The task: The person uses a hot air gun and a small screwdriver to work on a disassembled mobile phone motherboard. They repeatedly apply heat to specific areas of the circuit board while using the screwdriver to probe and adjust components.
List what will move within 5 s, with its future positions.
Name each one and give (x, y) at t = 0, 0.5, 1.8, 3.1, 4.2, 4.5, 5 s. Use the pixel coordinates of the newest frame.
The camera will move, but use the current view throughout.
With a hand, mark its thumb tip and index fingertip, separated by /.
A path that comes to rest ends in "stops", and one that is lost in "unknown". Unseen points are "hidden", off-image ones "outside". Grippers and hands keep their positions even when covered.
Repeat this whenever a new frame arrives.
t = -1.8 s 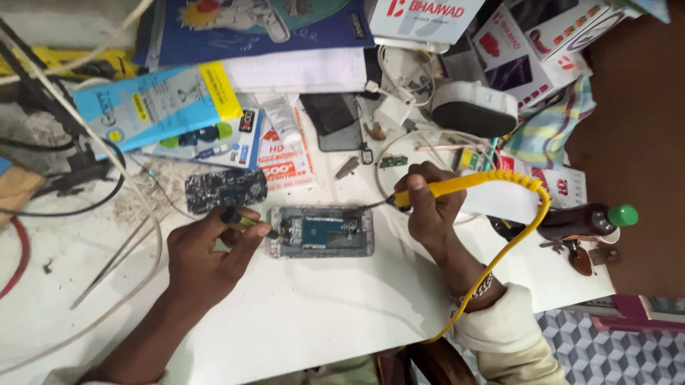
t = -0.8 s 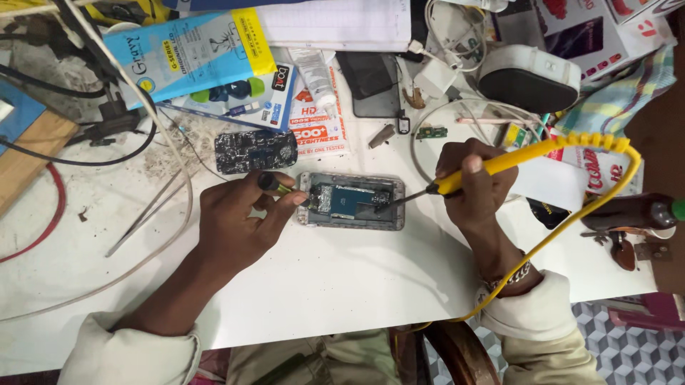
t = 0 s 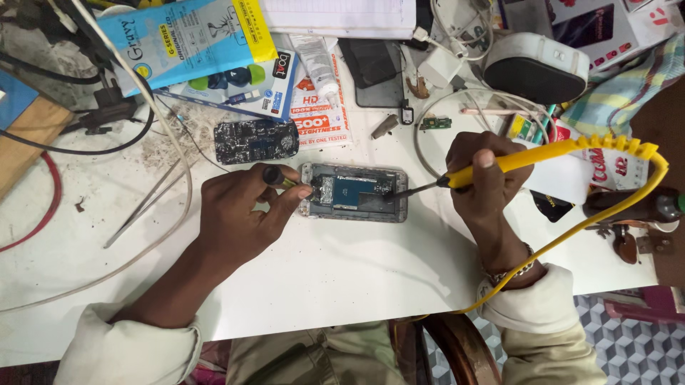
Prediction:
yellow soldering iron: (492, 167) (485, 144) (496, 144) (468, 144) (463, 142) (463, 142) (456, 143)
small black and green screwdriver: (287, 182) (283, 180) (273, 185) (287, 186) (287, 188) (291, 204) (296, 208)
left hand: (306, 188)/(290, 177) (302, 189)/(286, 177) (292, 180)/(279, 182) (307, 188)/(292, 178) (308, 185)/(290, 184) (311, 201)/(296, 202) (319, 209)/(301, 202)
right hand: (487, 153)/(464, 171) (482, 127)/(456, 141) (492, 125)/(462, 146) (465, 131)/(438, 144) (469, 135)/(429, 140) (468, 135)/(429, 141) (463, 139)/(420, 145)

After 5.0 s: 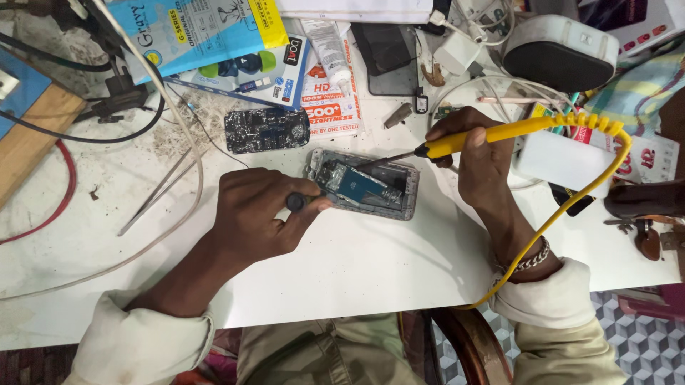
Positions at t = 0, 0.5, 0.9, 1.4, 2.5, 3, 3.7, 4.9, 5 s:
yellow soldering iron: (473, 138) (468, 138) (466, 141) (494, 136) (519, 143) (509, 144) (493, 144) (502, 137) (501, 138)
small black and green screwdriver: (305, 201) (315, 219) (319, 221) (290, 197) (266, 179) (266, 177) (271, 179) (280, 180) (281, 181)
blue phone motherboard: (356, 185) (344, 184) (338, 186) stops
left hand: (329, 202)/(311, 195) (322, 209)/(318, 209) (327, 215)/(319, 210) (310, 197)/(297, 191) (288, 172)/(273, 179) (289, 172)/(275, 178) (294, 174)/(280, 179) (305, 174)/(289, 178) (305, 174)/(289, 178)
right hand: (481, 134)/(435, 139) (477, 134)/(431, 137) (476, 147)/(429, 137) (509, 127)/(458, 129) (526, 128)/(478, 145) (514, 126)/(473, 148) (495, 129)/(454, 150) (500, 113)/(472, 139) (498, 113)/(478, 142)

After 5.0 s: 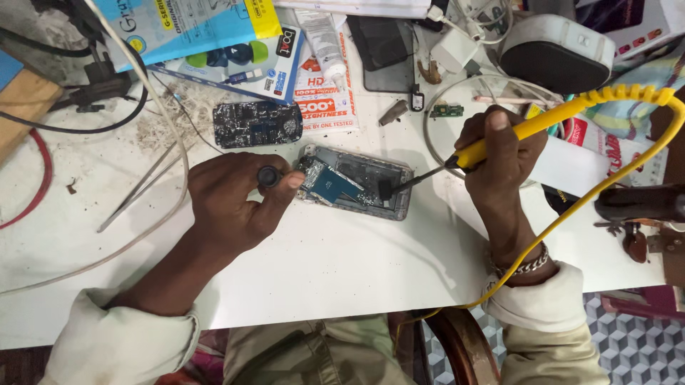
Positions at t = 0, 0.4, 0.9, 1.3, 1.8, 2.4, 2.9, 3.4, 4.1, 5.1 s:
yellow soldering iron: (501, 139) (500, 139) (493, 136) (488, 151) (484, 157) (485, 155) (473, 157) (482, 155) (497, 147) (496, 148)
right hand: (499, 113)/(476, 142) (500, 116)/(474, 142) (500, 114)/(472, 131) (486, 135)/(458, 161) (478, 142)/(462, 141) (481, 141)/(464, 141) (464, 144)/(440, 158) (477, 144)/(447, 157) (491, 134)/(463, 151) (493, 135)/(476, 136)

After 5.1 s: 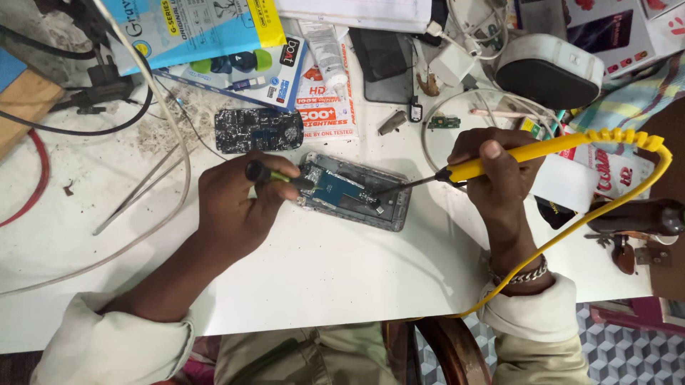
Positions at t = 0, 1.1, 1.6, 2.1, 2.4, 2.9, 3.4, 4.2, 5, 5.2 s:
yellow soldering iron: (495, 160) (487, 162) (485, 173) (482, 177) (484, 173) (485, 178) (479, 165) (483, 170) (480, 178) (480, 178)
small black and green screwdriver: (276, 176) (284, 172) (280, 167) (278, 164) (278, 163) (272, 156) (276, 147) (281, 161) stops
left hand: (295, 181)/(289, 176) (304, 178)/(298, 172) (303, 173)/(291, 167) (302, 170)/(289, 164) (297, 172)/(291, 168) (291, 164)/(291, 162) (293, 156)/(290, 159) (296, 167)/(288, 168) (296, 168)/(282, 175) (296, 168)/(283, 172)
right hand: (492, 148)/(476, 148) (484, 148)/(466, 154) (480, 163)/(457, 164) (469, 163)/(452, 168) (476, 163)/(466, 169) (472, 168)/(450, 173) (453, 156)/(448, 170) (463, 161)/(454, 174) (454, 165)/(457, 168) (453, 165)/(456, 166)

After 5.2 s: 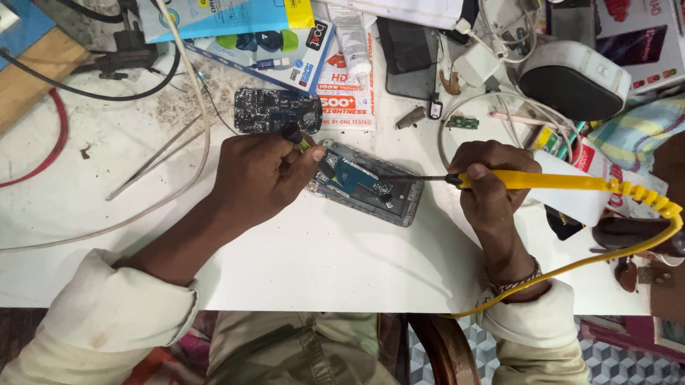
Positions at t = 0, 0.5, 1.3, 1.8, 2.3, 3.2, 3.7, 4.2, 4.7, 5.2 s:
small black and green screwdriver: (305, 144) (306, 145) (306, 146) (289, 136) (286, 131) (294, 133) (295, 135) (292, 133) (285, 159) (283, 165)
left hand: (319, 152)/(305, 155) (321, 153)/(295, 165) (320, 152)/(286, 172) (303, 139)/(301, 141) (300, 133)/(297, 132) (309, 138)/(300, 133) (310, 140)/(300, 133) (308, 138)/(300, 136) (308, 147)/(292, 157) (307, 155)/(289, 163)

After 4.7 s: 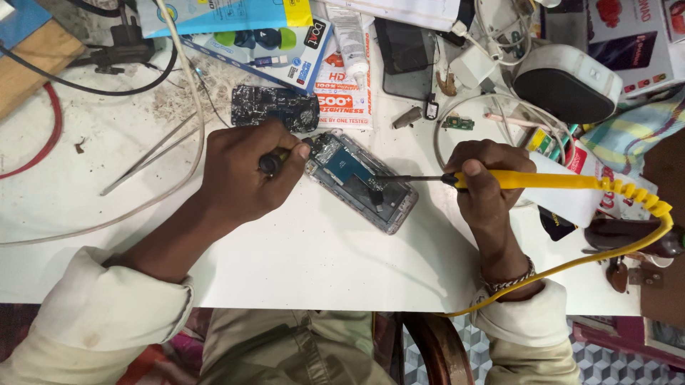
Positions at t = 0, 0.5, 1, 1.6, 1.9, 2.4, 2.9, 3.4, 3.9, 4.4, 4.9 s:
small black and green screwdriver: (281, 157) (279, 163) (275, 160) (272, 145) (274, 147) (280, 175) (254, 155) (258, 152) stops
left hand: (305, 146)/(288, 155) (304, 153)/(285, 161) (299, 152)/(282, 163) (292, 140)/(276, 149) (294, 142)/(278, 152) (308, 161)/(281, 174) (292, 126)/(269, 148) (290, 128)/(263, 153) stops
right hand: (469, 159)/(471, 164) (470, 161)/(469, 169) (468, 161)/(466, 172) (471, 160)/(471, 174) (474, 161)/(479, 156) (471, 161)/(474, 170) (469, 162)/(474, 163) (476, 159)/(490, 155) (473, 159)/(479, 158) (473, 158)/(483, 155) (472, 158)/(483, 155)

